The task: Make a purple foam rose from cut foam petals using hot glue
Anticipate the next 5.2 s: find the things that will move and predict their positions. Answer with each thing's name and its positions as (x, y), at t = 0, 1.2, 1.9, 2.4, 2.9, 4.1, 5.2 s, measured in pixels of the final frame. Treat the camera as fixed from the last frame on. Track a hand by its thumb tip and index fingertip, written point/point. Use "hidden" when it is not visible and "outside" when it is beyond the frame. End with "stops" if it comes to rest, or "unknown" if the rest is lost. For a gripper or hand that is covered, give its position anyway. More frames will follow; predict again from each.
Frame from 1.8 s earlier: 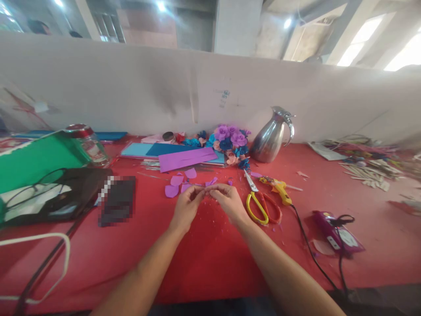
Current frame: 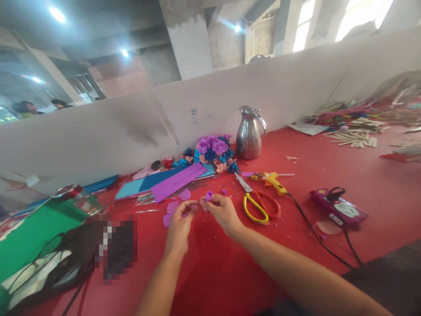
purple foam rose bud on a stem: (209, 196) (193, 201) (199, 204) (202, 202) stops
left hand: (202, 206)/(198, 203) (199, 208)/(199, 204) (197, 206)/(198, 205) (200, 205)/(203, 206) (203, 206)/(206, 204) (205, 206)/(207, 207) (203, 207)/(207, 209)
right hand: (201, 201)/(199, 206) (200, 211)/(196, 214) (202, 204)/(202, 207) (207, 205)/(206, 206) (206, 203)/(208, 205) (209, 199)/(208, 200) (207, 198)/(206, 202)

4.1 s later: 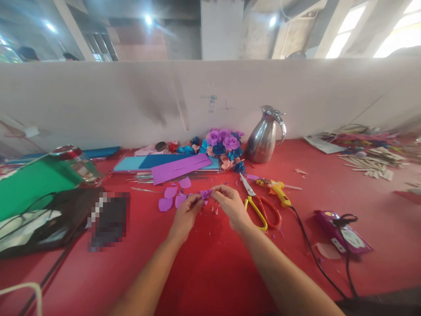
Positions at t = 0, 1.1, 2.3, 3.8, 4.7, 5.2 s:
left hand: (206, 200)/(207, 201) (204, 201)/(207, 202) (201, 203)/(204, 201) (201, 199)/(201, 195) (203, 199)/(203, 195) (201, 201)/(199, 195)
right hand: (212, 194)/(210, 195) (211, 192)/(209, 196) (208, 192)/(205, 194) (208, 196)/(208, 196) (207, 201)/(203, 201) (206, 196)/(207, 200)

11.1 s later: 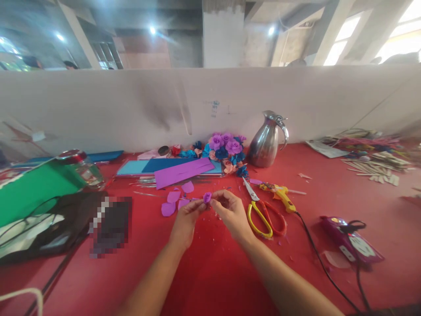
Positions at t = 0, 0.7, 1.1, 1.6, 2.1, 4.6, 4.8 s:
purple foam rose bud on a stem: (207, 198) (209, 199) (206, 196) (199, 192) (154, 182) hidden (173, 194)
left hand: (208, 205)/(208, 202) (209, 205)/(210, 202) (207, 205)/(207, 203) (202, 202)/(202, 200) (161, 188)/(157, 189) unknown
right hand: (211, 201)/(210, 202) (214, 201)/(213, 205) (216, 202)/(216, 207) (217, 193)/(217, 207) (213, 198)/(212, 207) (192, 199)/(198, 203) (196, 202)/(202, 205)

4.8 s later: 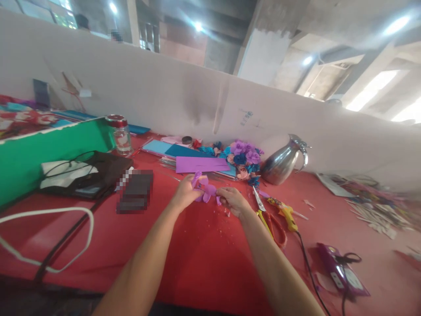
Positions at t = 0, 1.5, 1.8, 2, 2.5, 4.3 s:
purple foam rose bud on a stem: (196, 179) (211, 196) (211, 196) (211, 196) (211, 197) (216, 195)
yellow hot glue gun: (285, 212) (293, 207) (251, 221) (248, 222) (240, 225) (281, 205)
purple foam petal: (206, 197) (216, 216) (215, 216) (215, 216) (215, 217) (220, 209)
left hand: (204, 193)/(206, 181) (218, 213)/(216, 212) (217, 214)/(215, 214) (217, 214)/(215, 215) (216, 216)/(213, 214) (220, 203)/(218, 205)
right hand: (216, 192)/(220, 197) (288, 216)/(288, 215) (248, 239)/(254, 243) (245, 237)/(251, 243) (241, 239)/(239, 233) (224, 202)/(222, 201)

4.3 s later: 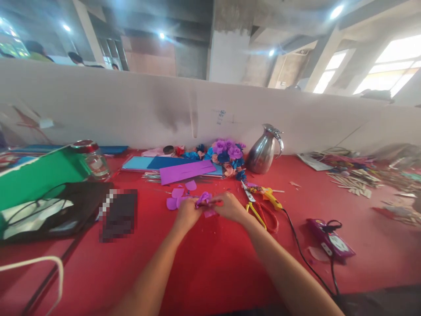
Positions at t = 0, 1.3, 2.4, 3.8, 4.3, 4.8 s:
purple foam rose bud on a stem: (203, 199) (216, 189) (219, 189) (211, 192) stops
purple foam petal: (210, 212) (223, 190) (220, 194) stops
left hand: (208, 206)/(208, 209) (217, 197)/(214, 202) (218, 198)/(214, 199) (212, 195)/(210, 195) stops
right hand: (213, 204)/(210, 204) (229, 185)/(225, 190) (226, 188)/(222, 193) (230, 185)/(228, 191) (217, 196)/(216, 200) (216, 197)/(214, 197)

